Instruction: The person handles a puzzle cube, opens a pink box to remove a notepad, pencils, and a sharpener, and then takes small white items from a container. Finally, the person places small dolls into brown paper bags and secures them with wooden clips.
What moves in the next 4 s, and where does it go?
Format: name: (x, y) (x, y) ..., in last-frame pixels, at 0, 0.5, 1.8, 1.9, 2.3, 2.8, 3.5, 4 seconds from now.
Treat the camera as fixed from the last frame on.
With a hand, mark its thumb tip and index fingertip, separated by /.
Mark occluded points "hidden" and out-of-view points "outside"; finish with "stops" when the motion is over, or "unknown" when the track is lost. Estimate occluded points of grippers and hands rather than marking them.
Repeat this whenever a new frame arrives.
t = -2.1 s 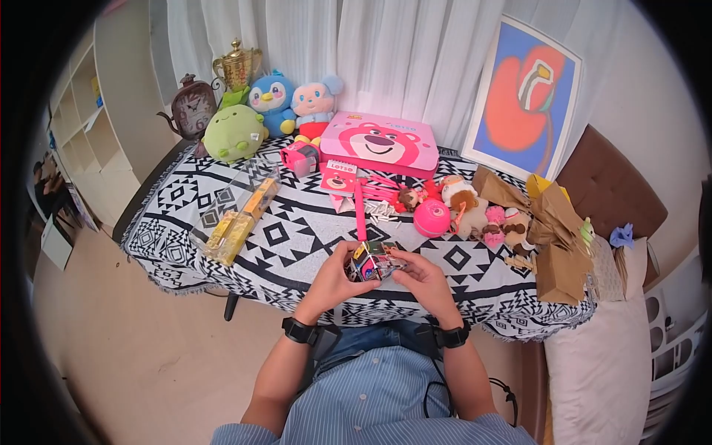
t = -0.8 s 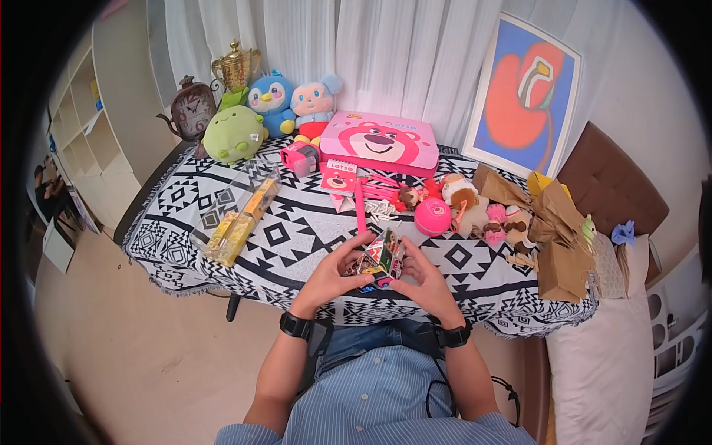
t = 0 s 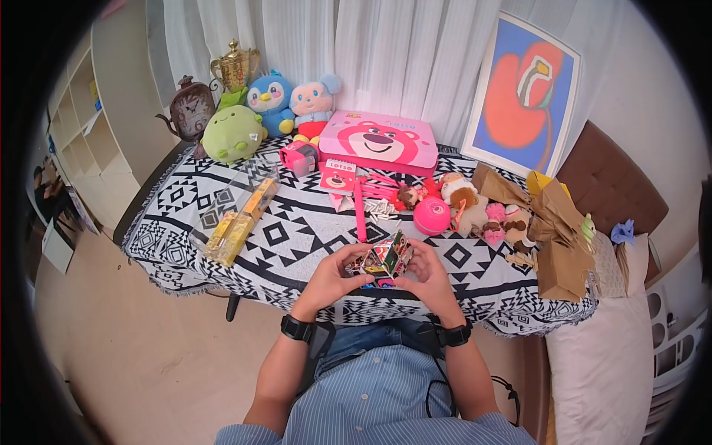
left hand: (373, 283)/(373, 246) (371, 276)/(362, 252) (358, 254)/(358, 232) (360, 259)/(358, 233) (365, 273)/(364, 231) (365, 266)/(358, 234) (369, 270)/(365, 243) (367, 268)/(365, 242)
right hand: (393, 282)/(407, 241) (405, 267)/(423, 251) (406, 265)/(410, 245) (407, 264)/(411, 246) (410, 262)/(417, 241) (404, 268)/(414, 238) (401, 270)/(407, 245) (408, 267)/(417, 243)

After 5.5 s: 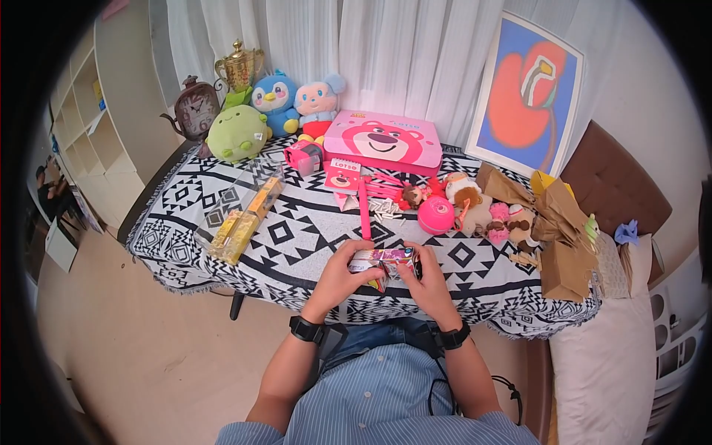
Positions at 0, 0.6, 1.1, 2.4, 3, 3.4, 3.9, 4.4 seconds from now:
left hand: (381, 275)/(372, 246) (381, 273)/(377, 250) (381, 277)/(376, 250) (374, 270)/(372, 230) (357, 258)/(345, 235) (366, 262)/(356, 226) (374, 264)/(365, 247) (376, 264)/(370, 238)
right hand: (398, 269)/(408, 246) (408, 259)/(421, 251) (409, 267)/(413, 256) (386, 297)/(391, 252) (387, 296)/(391, 259) (402, 271)/(402, 260) (416, 261)/(414, 241) (412, 258)/(412, 248)

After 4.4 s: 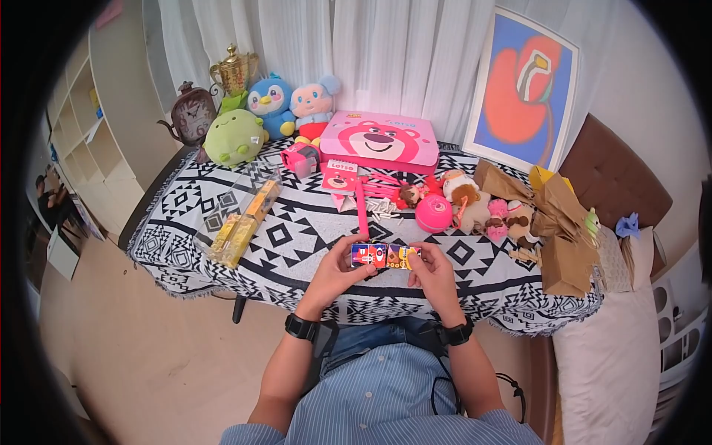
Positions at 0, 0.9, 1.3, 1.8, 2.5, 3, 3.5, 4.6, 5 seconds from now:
colorful folding puzzle cube: (384, 257) (384, 255) (384, 267) (386, 271) (268, 182) (252, 182) (246, 192) stops
pink Lotso notepad: (339, 178) (339, 178) (339, 178) (339, 178) (339, 178) (339, 178) (339, 178) (329, 180) (314, 181)
left hand: (374, 264)/(367, 238) (370, 267)/(370, 244) (372, 272)/(372, 245) (381, 276)/(384, 251) (260, 172)/(258, 179) (250, 177)/(244, 179) (268, 209)/(261, 195) (309, 180)/(309, 182) (286, 178)/(289, 179)
right hand: (410, 257)/(410, 247) (407, 267)/(412, 239) (411, 263)/(411, 242) (412, 258)/(408, 249) (414, 256)/(405, 249) (414, 256)/(404, 253) (412, 259)/(402, 256) stops

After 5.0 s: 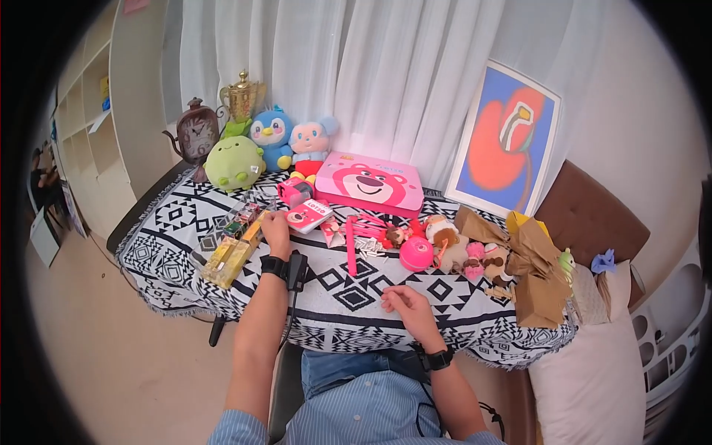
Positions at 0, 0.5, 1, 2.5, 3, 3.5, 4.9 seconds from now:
pink Lotso notepad: (308, 216) (303, 218) (288, 232) stops
flat bright pink strip: (350, 247) (350, 247) (348, 242) (325, 241) (341, 237) (340, 240) hidden
slim pink Lotso pencil box: (333, 230) (333, 230) (333, 230) (312, 206) (336, 221) (338, 225) (329, 221)
pink ball-shaped container: (416, 254) (416, 254) (416, 254) (416, 254) (416, 254) (417, 251) (448, 277)
left hand: (281, 210)/(284, 211) (284, 212)/(281, 211) (314, 235)/(303, 224) (319, 206)/(321, 210) (338, 216)/(349, 224) (340, 218)/(351, 227) (337, 219)/(339, 228)
right hand: (391, 295)/(384, 293) (378, 290)/(376, 289) (342, 266)/(356, 254) (325, 265)/(331, 241) (358, 246)/(357, 242) (412, 268)/(417, 232) (449, 295)/(445, 266)

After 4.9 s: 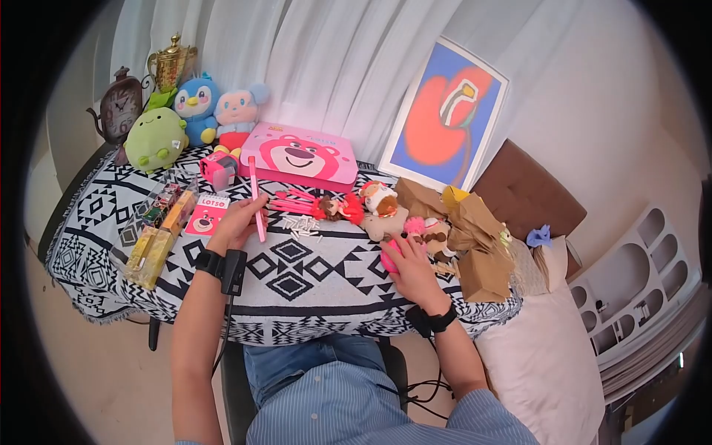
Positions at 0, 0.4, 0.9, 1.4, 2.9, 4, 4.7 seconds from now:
slim pink Lotso pencil box: (256, 199) (254, 199) (255, 200) (255, 197) (247, 203) (239, 192) (249, 197)
pink ball-shaped container: (392, 256) (395, 252) (409, 253) stops
small doll in red dress: (339, 208) (339, 208) (336, 208) (356, 173) (412, 213) stops
left hand: (265, 195)/(267, 206) (263, 192)/(263, 207) (261, 189)/(262, 210) (255, 185)/(265, 204) (266, 206)/(267, 202) (238, 182)/(246, 186) (257, 197)/(258, 185)
right hand: (392, 274)/(387, 243) (397, 271)/(389, 245) (347, 225)/(342, 196) (359, 182)/(368, 179) (331, 230)/(336, 221) (355, 212)/(351, 213) (359, 209)/(354, 208)

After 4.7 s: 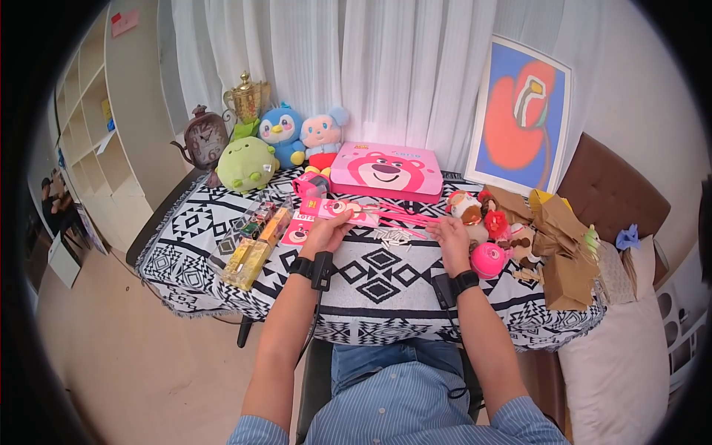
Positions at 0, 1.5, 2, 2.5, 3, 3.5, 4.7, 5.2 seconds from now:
slim pink Lotso pencil box: (339, 211) (386, 227) (381, 227) (352, 199) (357, 200) (359, 209) (375, 217) (370, 216)
pink pencil: (406, 218) (419, 231) hidden hidden hidden hidden hidden hidden
pink pencil: hidden hidden hidden (405, 229) (406, 227) (436, 215) (425, 224) (413, 227)
left hand: (347, 211)/(347, 201) (370, 232)/(370, 224) (367, 229)/(366, 222) (334, 201)/(338, 201) (330, 200)/(336, 200) (338, 203)/(340, 204) (355, 212)/(356, 212) (349, 210)/(352, 210)
right hand: (444, 218)/(439, 218) (429, 225)/(421, 223) (425, 228)/(415, 227) (424, 232)/(424, 227) (425, 235)/(430, 232) (466, 216)/(466, 212) (427, 224)/(428, 221) (416, 232)/(410, 227)

